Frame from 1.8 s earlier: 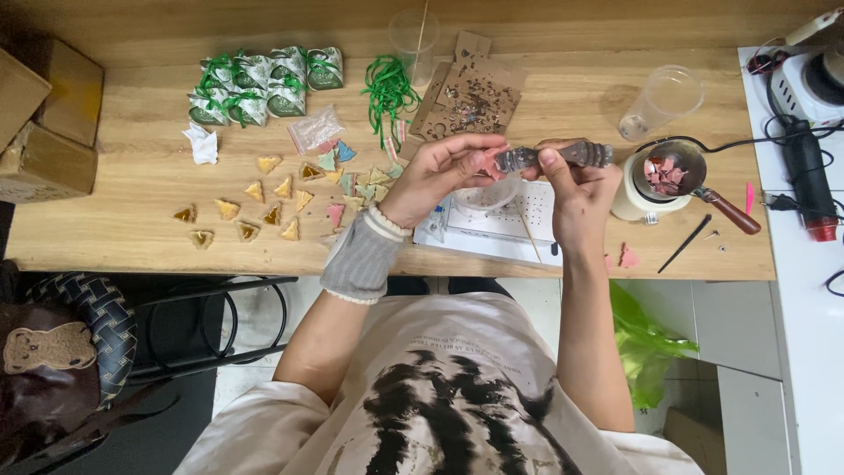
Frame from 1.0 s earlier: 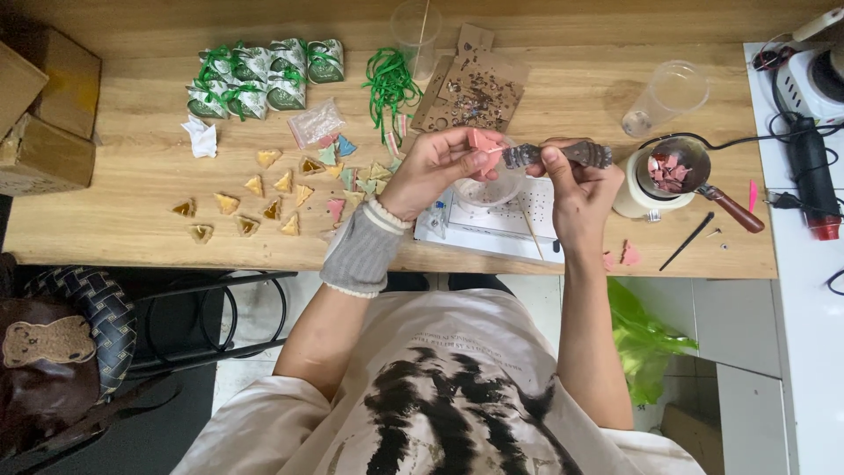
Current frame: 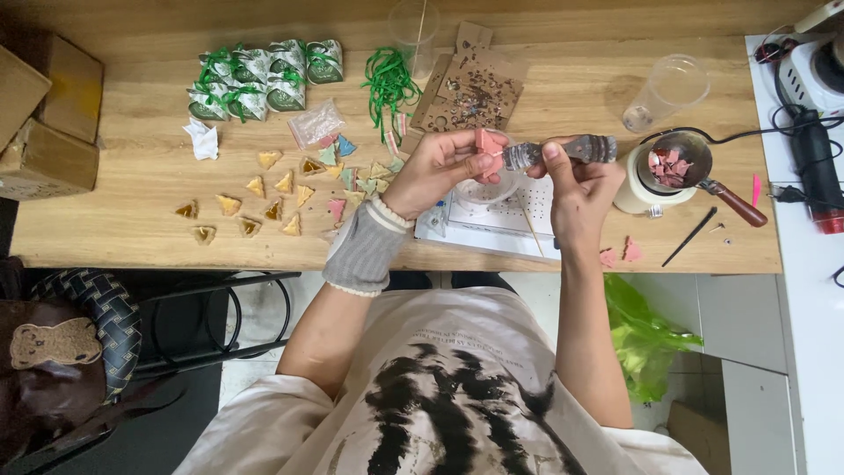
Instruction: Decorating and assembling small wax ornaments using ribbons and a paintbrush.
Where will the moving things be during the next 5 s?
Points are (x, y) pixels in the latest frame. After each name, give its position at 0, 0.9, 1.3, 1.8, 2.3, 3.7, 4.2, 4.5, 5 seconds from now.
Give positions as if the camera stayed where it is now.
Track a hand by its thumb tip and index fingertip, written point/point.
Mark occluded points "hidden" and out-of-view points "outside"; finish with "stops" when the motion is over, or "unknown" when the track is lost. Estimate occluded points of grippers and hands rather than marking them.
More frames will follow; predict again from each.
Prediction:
pink tree-shaped wax ornament: (491, 150) (495, 144) (505, 135) (495, 136) (489, 142) (489, 141) (492, 138) stops
left hand: (490, 159)/(503, 151) (474, 132)/(502, 124) (482, 144)/(500, 116) (477, 149)/(489, 116) (469, 151)/(482, 117) (488, 153)/(501, 129) (489, 150)/(502, 128) (485, 146)/(499, 126) (487, 144)/(500, 121)
right hand: (551, 145)/(546, 152) (552, 143)/(545, 147) (545, 140)/(540, 142) (538, 143)/(531, 148) (536, 144)/(529, 151) (547, 148)/(540, 150) (543, 147)/(537, 152) (550, 148)/(545, 149) (549, 144)/(545, 148)

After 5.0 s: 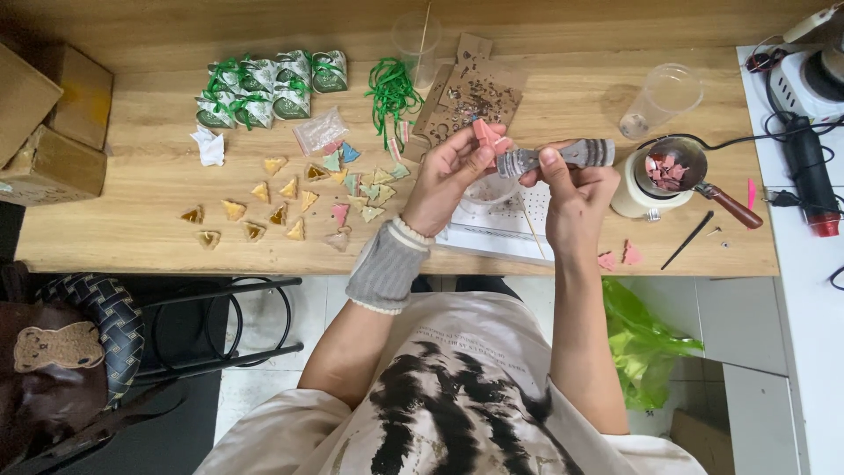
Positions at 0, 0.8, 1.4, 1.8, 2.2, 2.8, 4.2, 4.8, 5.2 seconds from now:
pink tree-shaped wax ornament: (491, 140) (486, 145) (484, 147) (486, 146) (495, 158) (505, 141) (496, 147) (501, 140) (489, 144)
striped metal scraper tool: (555, 157) (554, 151) (553, 149) (559, 151) (557, 143) (550, 148) (551, 144) stops
left hand: (487, 150)/(499, 128) (481, 152)/(495, 132) (476, 151)/(496, 137) (479, 155)/(493, 132) (471, 143)/(502, 133) (484, 158)/(503, 122) (483, 157)/(500, 122) (487, 156)/(504, 119) (467, 137)/(493, 152)
right hand: (547, 150)/(544, 154) (547, 141)/(541, 149) (546, 142)/(540, 149) (553, 142)/(545, 149) (549, 134)/(540, 142) (541, 142)/(534, 147) (547, 136)/(540, 141) (534, 139)/(526, 145) (541, 136)/(533, 148)

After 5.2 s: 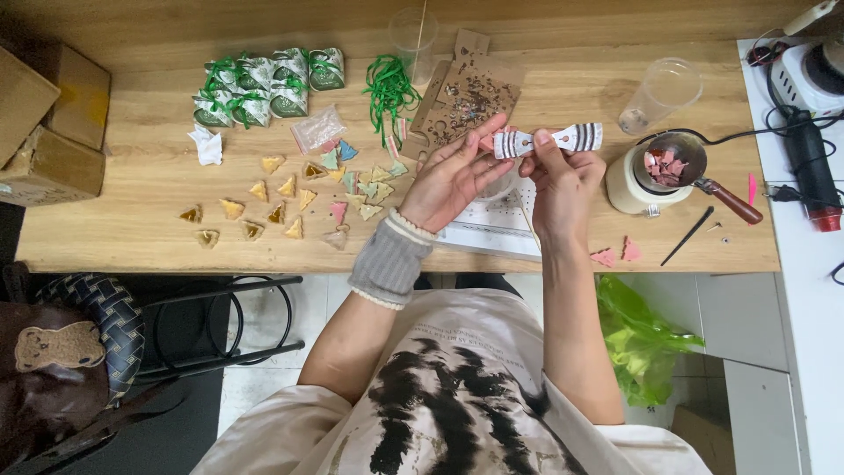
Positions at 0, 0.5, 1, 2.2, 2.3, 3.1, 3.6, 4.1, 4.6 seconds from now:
striped metal scraper tool: (547, 140) (536, 142) (548, 140) (547, 142) (551, 141) (534, 146) (547, 145) (554, 148) (559, 155)
left hand: (468, 134)/(494, 150) (477, 140)/(503, 120) (470, 137)/(501, 122) (470, 146)/(495, 130) (470, 141)/(497, 125) (464, 142)/(492, 128) (461, 141)/(492, 133) (462, 140)/(489, 129) (501, 135)/(507, 126)
right hand: (543, 133)/(535, 145) (530, 134)/(522, 143) (544, 132)/(536, 139) (538, 133)/(533, 143) (541, 132)/(537, 143) (526, 139)/(525, 153) (539, 136)/(535, 144) (547, 137)/(541, 146) (548, 151)/(552, 148)

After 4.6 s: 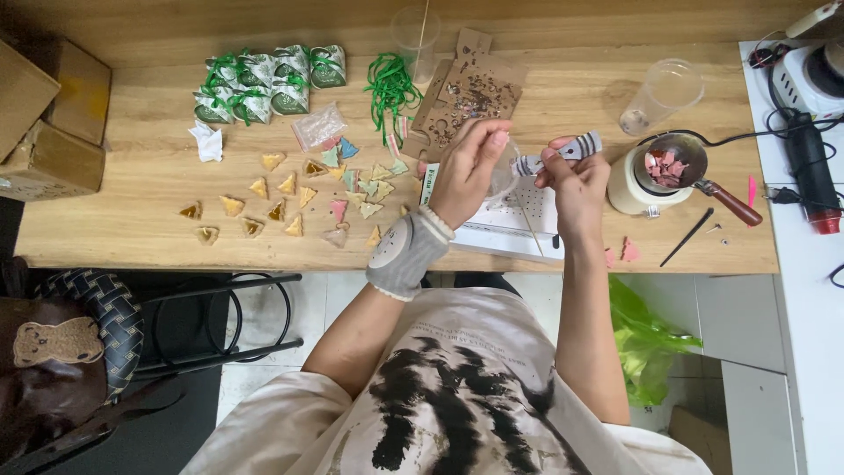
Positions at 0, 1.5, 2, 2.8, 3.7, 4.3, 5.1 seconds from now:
pink tree-shaped wax ornament: (501, 137) hidden hidden hidden (427, 167) (472, 155) (463, 166)
striped metal scraper tool: (558, 154) (546, 190) (523, 212) (554, 212) stops
thin black paintbrush: (686, 237) (686, 237) (686, 237) (686, 237) (686, 237) (686, 237) (705, 251)
left hand: (499, 135)/(505, 126) (501, 133)/(498, 120) (504, 133)/(495, 118) (491, 121)/(494, 111) (391, 155)/(433, 145) (445, 138)/(479, 133) (433, 149)/(467, 147)
right hand: (547, 150)/(551, 147) (540, 194)/(542, 187) (519, 212)/(521, 211) (553, 212)/(555, 202) (561, 225)/(566, 218) (592, 238)/(605, 227) (685, 259)/(697, 267)

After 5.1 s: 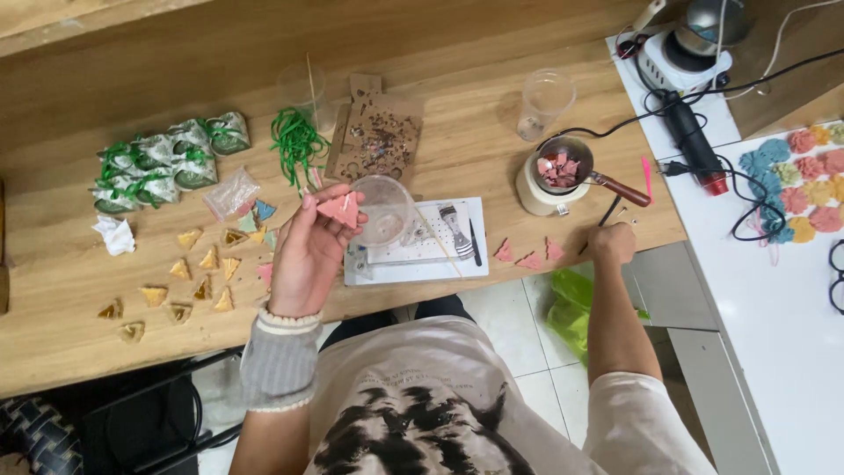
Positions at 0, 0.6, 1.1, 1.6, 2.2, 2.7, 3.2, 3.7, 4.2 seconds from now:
pink tree-shaped wax ornament: (340, 208) (344, 196) (346, 197) (353, 199) stops
thin black paintbrush: (603, 222) (584, 246) (506, 166) (408, 185) (413, 196) (411, 199) (408, 198) (405, 208) (422, 203)
left hand: (304, 201)/(341, 190) (310, 187)/(344, 177) (362, 211)/(347, 182) (367, 224)/(354, 176) (346, 202)/(359, 178) (375, 224)/(351, 169) (373, 223)/(354, 169) (370, 224)/(351, 155) (374, 221)/(354, 158)
right hand: (597, 230)/(610, 234) (583, 247)/(590, 220) (515, 156)/(490, 157) (430, 167)/(425, 166) (426, 176)/(423, 175) (411, 181)/(410, 184) (420, 179)/(417, 181) (414, 198)/(406, 194) (437, 191)/(428, 187)

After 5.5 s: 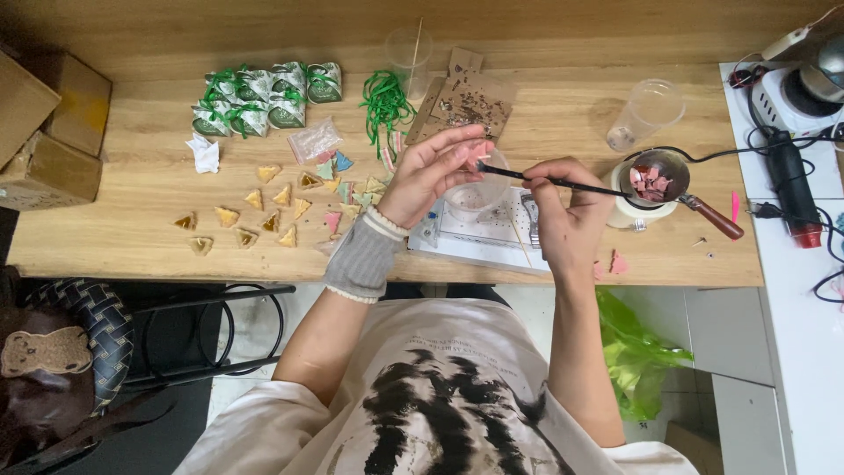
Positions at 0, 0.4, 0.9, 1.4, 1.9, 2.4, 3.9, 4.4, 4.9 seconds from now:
pink tree-shaped wax ornament: (477, 153) (474, 158) (474, 160) (471, 159) (459, 147) stops
thin black paintbrush: (554, 181) (556, 181) (539, 190) (545, 184) (538, 186) (542, 177) (530, 176) (532, 186) (517, 195)
left hand: (461, 150)/(480, 129) (457, 146)/(476, 131) (456, 143)/(479, 133) (451, 137)/(477, 131) (439, 119)/(472, 122) (446, 126)/(471, 124) (445, 118)/(483, 135) (442, 119)/(482, 135) (430, 114)/(478, 138)
right hand: (535, 178)/(532, 173) (538, 181)/(531, 176) (525, 189)/(515, 182) (537, 185)/(528, 175) (522, 188)/(514, 181) (535, 179)/(526, 171) (521, 175)/(514, 165) (520, 187)/(510, 181) (506, 195)/(495, 185)

